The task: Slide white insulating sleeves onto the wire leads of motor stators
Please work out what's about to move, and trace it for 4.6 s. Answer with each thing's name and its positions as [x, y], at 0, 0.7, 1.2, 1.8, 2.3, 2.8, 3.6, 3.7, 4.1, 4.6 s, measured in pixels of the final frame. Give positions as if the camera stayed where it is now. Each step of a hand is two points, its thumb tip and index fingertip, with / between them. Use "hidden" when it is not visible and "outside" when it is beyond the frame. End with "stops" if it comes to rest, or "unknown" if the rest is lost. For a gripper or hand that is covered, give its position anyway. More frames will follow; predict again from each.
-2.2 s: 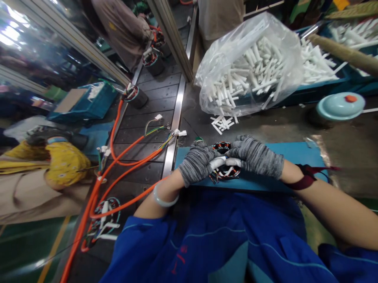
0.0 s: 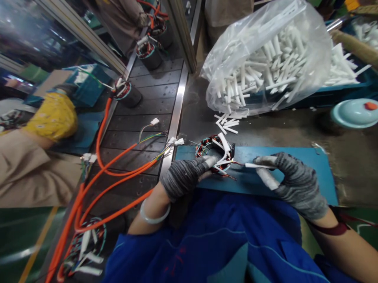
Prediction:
white insulating sleeve: [258, 166] [254, 162] [254, 160] [251, 176] [251, 169] [250, 167] [247, 171] [247, 170] [249, 183] [262, 177]
left hand: [209, 169]/[216, 159] [209, 170]/[215, 159] [209, 170]/[215, 159] [208, 171]/[213, 161] [208, 171]/[212, 161] [210, 171]/[214, 159] [210, 171]/[214, 160] [210, 171]/[214, 160] [210, 171]/[213, 159] [215, 176]/[218, 169]
right hand: [260, 170]/[255, 162] [256, 162]/[250, 157] [258, 161]/[253, 155] [253, 178]/[249, 171] [250, 176]/[247, 168] [252, 172]/[248, 168] [247, 172]/[243, 165] [248, 173]/[244, 168] [249, 183]/[246, 178] [257, 180]/[257, 173]

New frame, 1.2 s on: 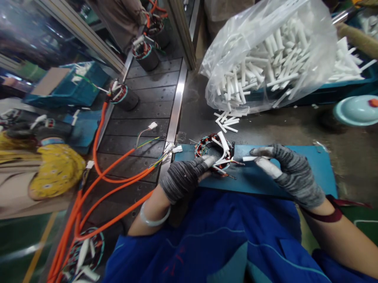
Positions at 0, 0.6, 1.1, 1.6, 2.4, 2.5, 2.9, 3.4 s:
white insulating sleeve: [254, 159] [251, 175] [251, 168] [250, 167] [247, 170] [247, 169] [249, 182] [262, 176]
left hand: [209, 169]/[214, 158] [208, 170]/[212, 160] [208, 170]/[212, 160] [210, 170]/[214, 158] [210, 170]/[214, 159] [210, 170]/[214, 159] [209, 170]/[212, 158] [215, 175]/[218, 168]
right hand: [258, 160]/[254, 154] [253, 178]/[249, 171] [250, 175]/[247, 167] [252, 172]/[248, 167] [247, 171]/[243, 165] [248, 172]/[244, 167] [249, 182]/[246, 178] [257, 179]/[257, 172]

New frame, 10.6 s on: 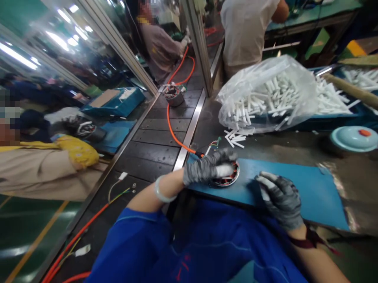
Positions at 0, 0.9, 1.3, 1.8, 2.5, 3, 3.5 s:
left hand: [230, 169]/[239, 149] [221, 168]/[223, 156] [225, 173]/[222, 171] [226, 174]/[223, 171] [230, 171]/[229, 170] [226, 179]/[223, 157] [216, 179]/[215, 173]
right hand: [261, 182]/[254, 176] [238, 174]/[232, 164] [225, 172]/[223, 169] [230, 174]/[225, 173] [237, 172]/[230, 168] [247, 173]/[240, 168] [225, 181]/[225, 175]

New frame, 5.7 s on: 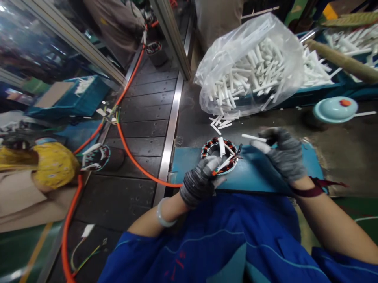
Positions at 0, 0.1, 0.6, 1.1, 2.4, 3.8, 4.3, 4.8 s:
white insulating sleeve: [254, 138] [260, 143] [249, 151] [229, 170] [238, 169] [237, 166] stops
left hand: [225, 175]/[222, 158] [223, 174]/[225, 161] [220, 171]/[221, 162] [222, 172]/[223, 160] [216, 175]/[220, 160] [212, 174]/[223, 163] unknown
right hand: [254, 143]/[259, 134] [259, 147]/[262, 140] [252, 150]/[250, 150] [246, 173]/[234, 170] [226, 125]/[224, 122] [245, 159]/[241, 155] [244, 152]/[239, 151] [274, 161]/[272, 150]

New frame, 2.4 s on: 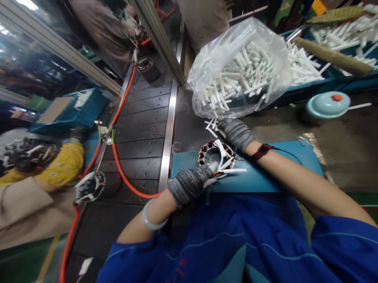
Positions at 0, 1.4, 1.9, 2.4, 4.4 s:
right hand: [221, 127]/[219, 124] [240, 161]/[237, 157] [238, 154]/[235, 153] [271, 160]/[269, 148] [262, 165]/[258, 158]

